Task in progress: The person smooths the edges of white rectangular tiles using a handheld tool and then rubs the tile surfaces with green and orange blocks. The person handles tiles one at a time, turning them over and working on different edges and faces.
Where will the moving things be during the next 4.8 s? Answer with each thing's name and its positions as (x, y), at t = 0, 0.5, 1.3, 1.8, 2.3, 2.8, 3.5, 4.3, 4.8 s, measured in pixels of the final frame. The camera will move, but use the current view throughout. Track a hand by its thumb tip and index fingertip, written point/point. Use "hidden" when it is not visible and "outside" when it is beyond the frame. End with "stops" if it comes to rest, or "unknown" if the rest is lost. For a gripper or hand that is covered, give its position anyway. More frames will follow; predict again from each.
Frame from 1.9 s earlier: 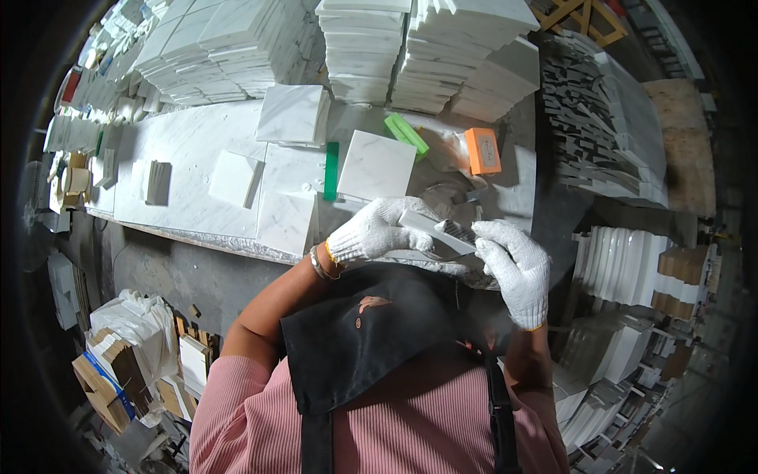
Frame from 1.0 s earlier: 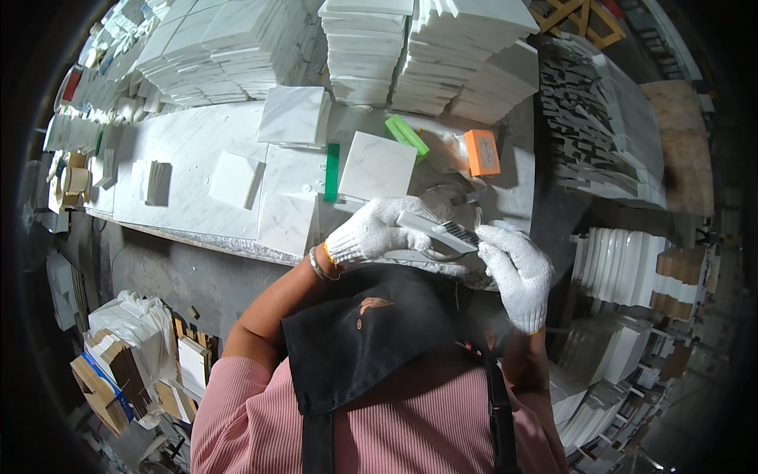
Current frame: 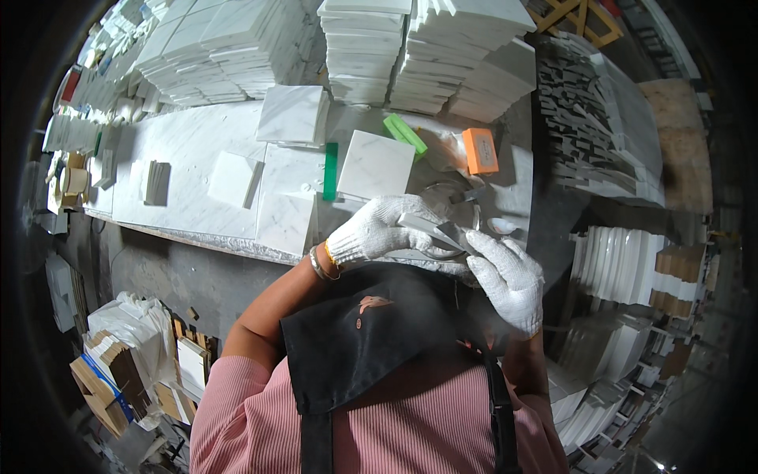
white square marble tile: (434, 233) (431, 234) (430, 233) (424, 232) (424, 228) (422, 227) (427, 228) (418, 219) (429, 214)
thin metal scraper blade: (456, 235) (448, 234) (457, 234) (441, 231) (449, 229) (441, 228) (467, 228) hidden hidden
left hand: (431, 249)/(434, 223) (431, 250)/(434, 224) (426, 248)/(429, 226) (427, 248)/(432, 224) (426, 247)/(431, 223) (428, 246)/(431, 222) (424, 245)/(426, 223) (412, 235)/(415, 211) (422, 234)/(424, 206)
right hand: (473, 261)/(474, 233) (465, 260)/(465, 234) (468, 260)/(475, 235) (455, 259)/(459, 235) (462, 260)/(464, 236) (458, 262)/(457, 243) (470, 255)/(477, 233) (472, 254)/(481, 241) (514, 229)/(510, 219)

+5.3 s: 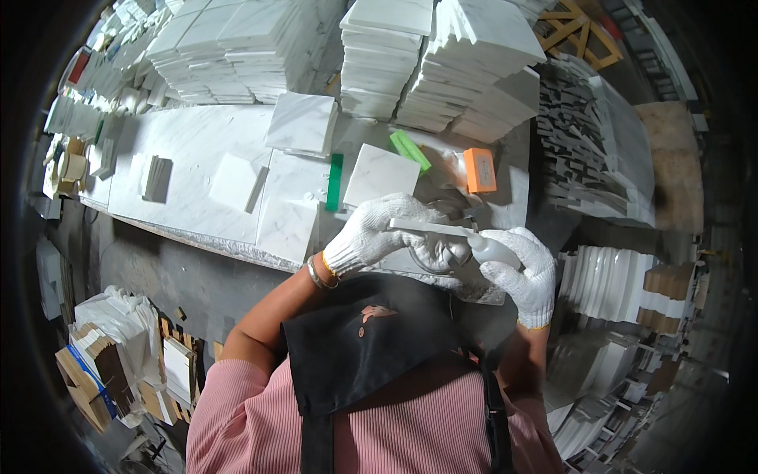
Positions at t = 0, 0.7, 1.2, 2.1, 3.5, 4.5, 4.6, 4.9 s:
white square marble tile: (431, 228) (432, 229) (434, 229) (431, 227) (433, 228) (413, 221) (413, 221) (423, 227)
left hand: (425, 245)/(427, 218) (425, 247)/(433, 217) (424, 248)/(433, 219) (425, 249)/(432, 217) (422, 241)/(433, 218) (409, 237)/(409, 215) (409, 238)/(406, 211) (421, 244)/(417, 216)
right hand: (482, 268)/(488, 234) (475, 263)/(479, 242) (477, 262)/(473, 246) (478, 267)/(478, 249) (470, 263)/(475, 242) (496, 264)/(502, 247) (501, 270)/(509, 263) (455, 271)/(458, 261)

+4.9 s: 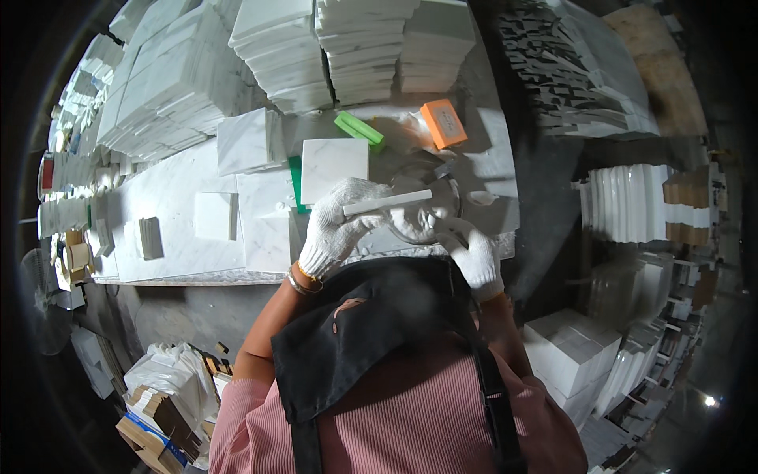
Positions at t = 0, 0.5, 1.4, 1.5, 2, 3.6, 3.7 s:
white square marble tile: (387, 203) (389, 200) (400, 199) (403, 200) (408, 202) (410, 215) (411, 215)
left hand: (388, 221)/(380, 193) (388, 221)/(381, 192) (400, 223)/(394, 196) (401, 223)/(397, 196) (410, 218)/(411, 196) (416, 219)/(417, 202) (416, 221)/(416, 203)
right hand: (449, 234)/(450, 224) (458, 216)/(458, 207) (479, 220)/(475, 203) (470, 220)/(467, 203) (466, 222)/(463, 204) (457, 214)/(452, 196) (453, 214)/(449, 196)

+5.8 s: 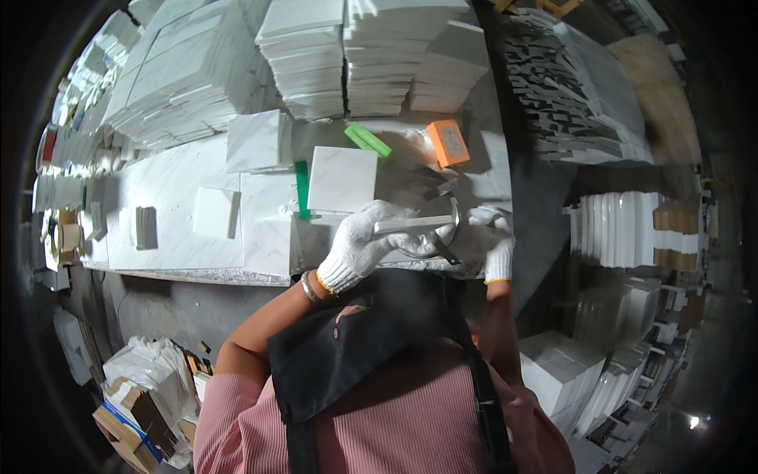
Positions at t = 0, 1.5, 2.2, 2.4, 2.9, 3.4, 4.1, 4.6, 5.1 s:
white square marble tile: (413, 224) (417, 223) (415, 222) (415, 223) (410, 226) (406, 251) (397, 248) stops
thin metal scraper blade: (447, 251) (447, 251) (447, 251) (447, 251) (447, 251) (443, 249) (439, 247) (434, 224) (430, 221)
small translucent glue bottle: (484, 216) (459, 244) (464, 246) (463, 246) (508, 217) (480, 211) stops
left hand: (408, 241)/(406, 218) (404, 243)/(406, 216) (405, 241)/(406, 215) (408, 242)/(404, 215) (409, 233)/(403, 218) (403, 251)/(404, 239) (391, 246)/(393, 238) stops
right hand: (479, 217)/(475, 208) (460, 258)/(461, 231) (462, 259)/(466, 231) (461, 259)/(463, 231) (505, 229)/(507, 212) (479, 214)/(480, 202) (445, 247)/(448, 236) (448, 228)/(444, 221) (452, 231)/(451, 220)

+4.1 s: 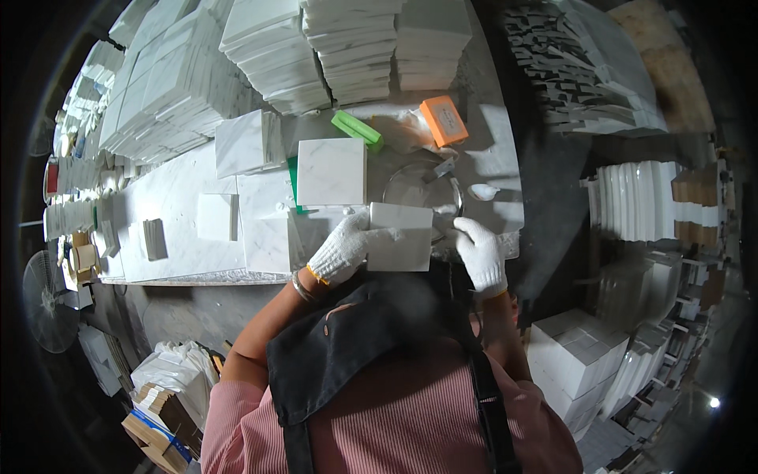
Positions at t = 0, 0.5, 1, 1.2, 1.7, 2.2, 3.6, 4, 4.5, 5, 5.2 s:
white square marble tile: (399, 237) (397, 236) (401, 233) (404, 232) (413, 204) (398, 221) (339, 183) (337, 181) stops
thin metal scraper blade: (448, 232) (440, 209) (433, 207) (449, 204) (453, 213) (464, 213) (363, 180) (357, 197) (361, 226) (346, 207) (346, 213)
left hand: (392, 235)/(395, 227) (395, 232)/(396, 229) (397, 233)/(398, 224) (400, 231)/(402, 219) (403, 214)/(397, 195) (386, 211)/(391, 199) (351, 227)/(322, 159) (344, 221)/(314, 157) (335, 237)/(304, 157) (369, 233)/(304, 194) (347, 226)/(288, 198)
right hand: (454, 232)/(457, 220) (455, 212)/(451, 205) (457, 216)/(456, 204) (468, 215)/(467, 205) (463, 225)/(460, 205) (475, 223)/(473, 212) (397, 184)/(383, 172) (388, 188)/(371, 177) (399, 224)/(380, 211) (382, 230)/(359, 193) (380, 240)/(355, 200)

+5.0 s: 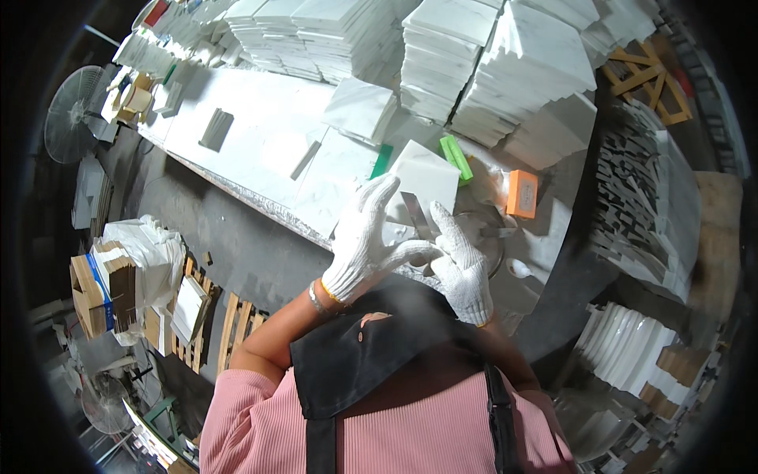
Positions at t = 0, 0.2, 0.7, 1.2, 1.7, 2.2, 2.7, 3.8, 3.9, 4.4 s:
white square marble tile: (423, 184) (423, 184) (423, 184) (423, 184) (421, 167) (400, 211) (396, 227) stops
thin metal scraper blade: (417, 216) (415, 220) (451, 226) (479, 232) (476, 216) (469, 210) (432, 197) (426, 203) stops
left hand: (424, 247)/(393, 184) (409, 231)/(376, 177) (392, 256)/(390, 240) (411, 242)/(423, 178) (406, 185)/(410, 157) (384, 200)/(388, 190) (386, 222)/(379, 218) stops
right hand: (434, 251)/(435, 211) (429, 258)/(429, 215) (418, 268)/(418, 229) (473, 251)/(481, 230) (476, 240)/(474, 230) (473, 234)/(478, 224) (455, 214)/(459, 209) (442, 222)/(439, 206) (442, 221)/(439, 206) (450, 229)/(437, 205)

